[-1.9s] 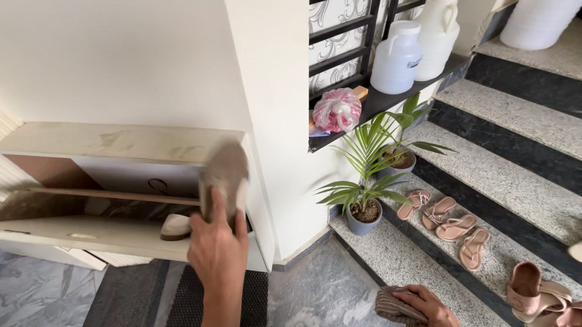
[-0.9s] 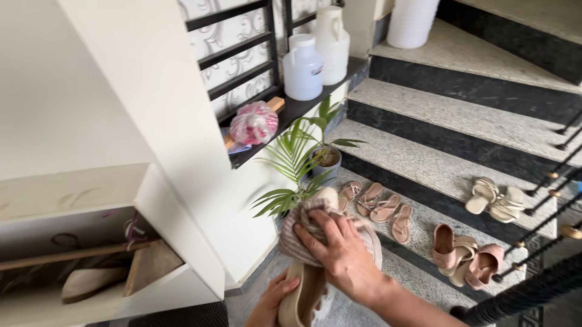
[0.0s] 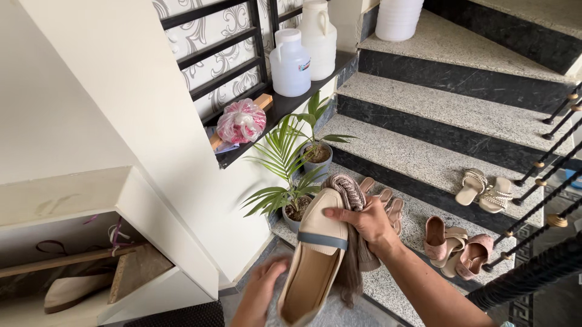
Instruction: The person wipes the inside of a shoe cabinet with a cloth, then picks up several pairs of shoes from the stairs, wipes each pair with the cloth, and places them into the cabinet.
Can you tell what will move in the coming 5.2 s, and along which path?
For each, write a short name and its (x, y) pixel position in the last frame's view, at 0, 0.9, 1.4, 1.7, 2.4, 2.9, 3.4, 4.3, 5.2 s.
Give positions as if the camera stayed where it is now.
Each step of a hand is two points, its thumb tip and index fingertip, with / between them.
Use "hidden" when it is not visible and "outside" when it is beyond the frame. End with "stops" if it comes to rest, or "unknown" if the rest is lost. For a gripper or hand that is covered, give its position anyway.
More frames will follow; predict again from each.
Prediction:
beige flat shoe with blue strap: (316, 254) (289, 225) (302, 219) (283, 249) (281, 259) (292, 265) (289, 247) (282, 264) (79, 286)
brown striped cloth: (353, 223) (311, 256) (318, 251) (353, 245) (359, 262) (324, 261) (330, 259) (322, 263) (273, 288)
left hand: (285, 262)/(296, 256) (235, 242)/(285, 217) (251, 230)/(305, 219) (311, 253)/(310, 241) (315, 257)/(319, 261) (330, 277)/(333, 266) (313, 268)/(295, 239) (331, 271)/(335, 265) outside
right hand: (329, 214)/(340, 203) (309, 280)/(315, 249) (320, 265)/(317, 240) (363, 252)/(352, 231) (368, 241)/(361, 229) (319, 276)/(303, 272) (333, 269)/(321, 257) (340, 265)/(319, 250) (268, 257)/(266, 249)

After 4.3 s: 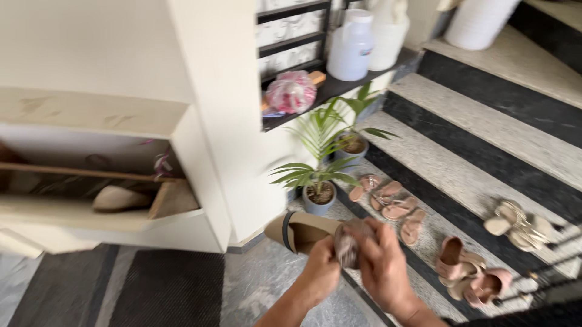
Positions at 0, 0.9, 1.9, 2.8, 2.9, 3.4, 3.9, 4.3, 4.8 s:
beige flat shoe with blue strap: (307, 234) (121, 200) (114, 180) (160, 204) (166, 206) (156, 203) stops
beige flat shoe: (121, 198) (121, 198) (121, 198) (121, 198) (121, 198) (126, 195) (137, 200) (137, 191) (126, 195)
brown striped cloth: (350, 243) (290, 256) (241, 198) (242, 212) (241, 212) (232, 205) (221, 205) (219, 210) (267, 231)
left hand: (353, 255)/(358, 250) (127, 254)/(136, 250) (96, 192)/(104, 190) (157, 219)/(164, 213) (166, 218)/(173, 211) (130, 207)/(123, 189) (140, 223)/(144, 204) (135, 209)/(139, 180) (201, 215)/(215, 207)
right hand: (367, 250)/(350, 230) (292, 226)/(291, 218) (240, 182)/(240, 180) (247, 194)/(251, 190) (245, 195)/(249, 191) (237, 189)/(242, 185) (226, 189)/(231, 184) (225, 196)/(230, 190) (276, 220)/(282, 212)

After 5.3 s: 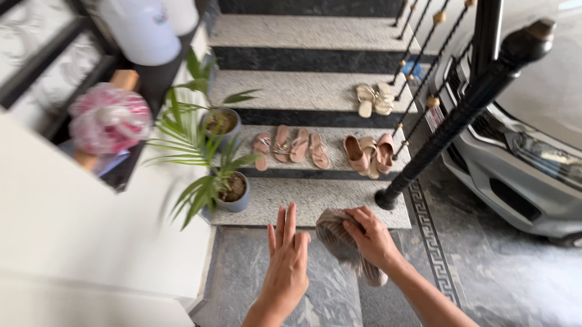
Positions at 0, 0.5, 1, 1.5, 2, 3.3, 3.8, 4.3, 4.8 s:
brown striped cloth: (341, 239) (350, 188) (361, 175) (381, 196) (344, 146) (305, 188) (303, 248) (318, 254) (297, 317)
tan sandal with silver straps: (261, 150) (261, 150) (261, 150) (266, 152) (309, 121) (299, 157) outside outside outside
left hand: (292, 252)/(303, 250) (285, 193)/(288, 179) (279, 182)/(277, 183) (269, 176)/(268, 181) (304, 159)/(308, 160) (276, 250)/(285, 188) outside/(277, 246) (311, 306)/(298, 273) (298, 320)/(294, 310)
right hand: (346, 222)/(344, 210) (356, 178)/(355, 172) (371, 169)/(370, 167) (386, 190)/(390, 188) (351, 131)/(349, 135) (308, 219)/(301, 195) (322, 273)/(321, 265) (334, 273)/(311, 284) (322, 315)/outside

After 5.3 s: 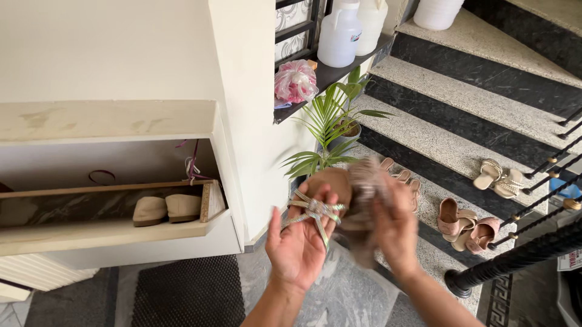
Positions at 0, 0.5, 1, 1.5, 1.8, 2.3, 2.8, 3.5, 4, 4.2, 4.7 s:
brown striped cloth: (366, 207) (310, 266) (314, 216) (304, 209) (288, 210) (286, 208) (277, 206) (275, 203) (270, 203) (271, 207) (299, 211)
tan sandal with silver straps: (318, 202) (205, 173) (114, 219) (126, 230) (89, 232) (93, 232) (115, 241) (131, 232) (133, 225) (133, 218) (125, 229)
left hand: (273, 204)/(308, 183) (148, 207)/(185, 166) (49, 212)/(116, 202) (66, 217)/(117, 220) (79, 195)/(114, 197) (67, 198)/(105, 203) (88, 212)/(118, 200) (102, 207)/(129, 198) (116, 191)/(126, 200) (139, 230)/(131, 231) (122, 218)/(110, 219)
right hand: (376, 207)/(377, 180) (312, 278)/(295, 260) (324, 219)/(310, 204) (312, 210)/(301, 197) (297, 211)/(286, 196) (295, 209)/(284, 196) (288, 206)/(275, 191) (286, 205)/(275, 192) (280, 201)/(268, 189) (282, 205)/(270, 193) (310, 217)/(299, 195)

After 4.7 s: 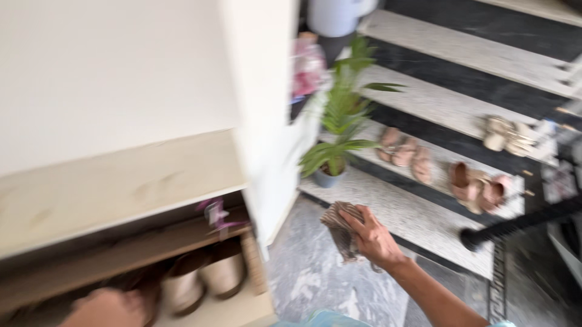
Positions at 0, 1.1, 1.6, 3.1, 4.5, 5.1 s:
brown striped cloth: (343, 229) (451, 184) (448, 186) (482, 206) (449, 233) (471, 243)
tan sandal with silver straps: (389, 144) (389, 144) (389, 144) (429, 162) (467, 212) (418, 258)
left hand: (141, 286)/(124, 287) (431, 189)/(440, 164) (434, 176)/(433, 167) (420, 173)/(414, 173) (477, 247)/(490, 202) (451, 284)/(456, 231)
right hand: (357, 232)/(340, 211) (450, 196)/(463, 169) (449, 183)/(447, 188) (481, 215)/(482, 204) (464, 236)/(460, 225) (472, 260)/(472, 247)

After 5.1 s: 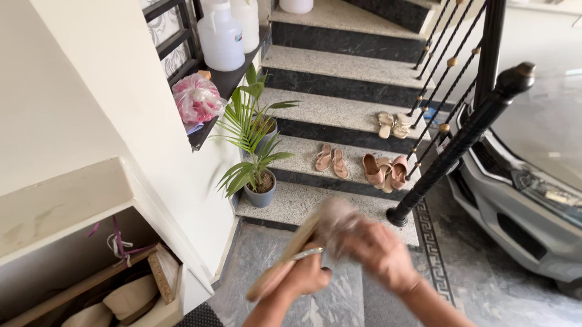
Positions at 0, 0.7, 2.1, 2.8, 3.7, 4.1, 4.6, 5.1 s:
brown striped cloth: (338, 227) (374, 221) (360, 204) (415, 211) (357, 234) (361, 228) (396, 216) (371, 212)
tan sandal with silver straps: (289, 254) (308, 185) (295, 249) (321, 223) (316, 239) (333, 237) (323, 254) (326, 241)
left hand: (335, 268)/(330, 220) (246, 194)/(299, 169) (308, 213)/(324, 212) (335, 255)/(333, 260) (340, 239)/(332, 239) (344, 238)/(337, 234) (324, 241)/(322, 249) (312, 228)/(320, 234)
right hand: (344, 242)/(337, 231) (381, 221)/(378, 208) (371, 227)/(350, 218) (423, 229)/(412, 207) (372, 252)/(356, 234) (368, 248)/(360, 231) (402, 221)/(401, 200) (392, 228)/(374, 202)

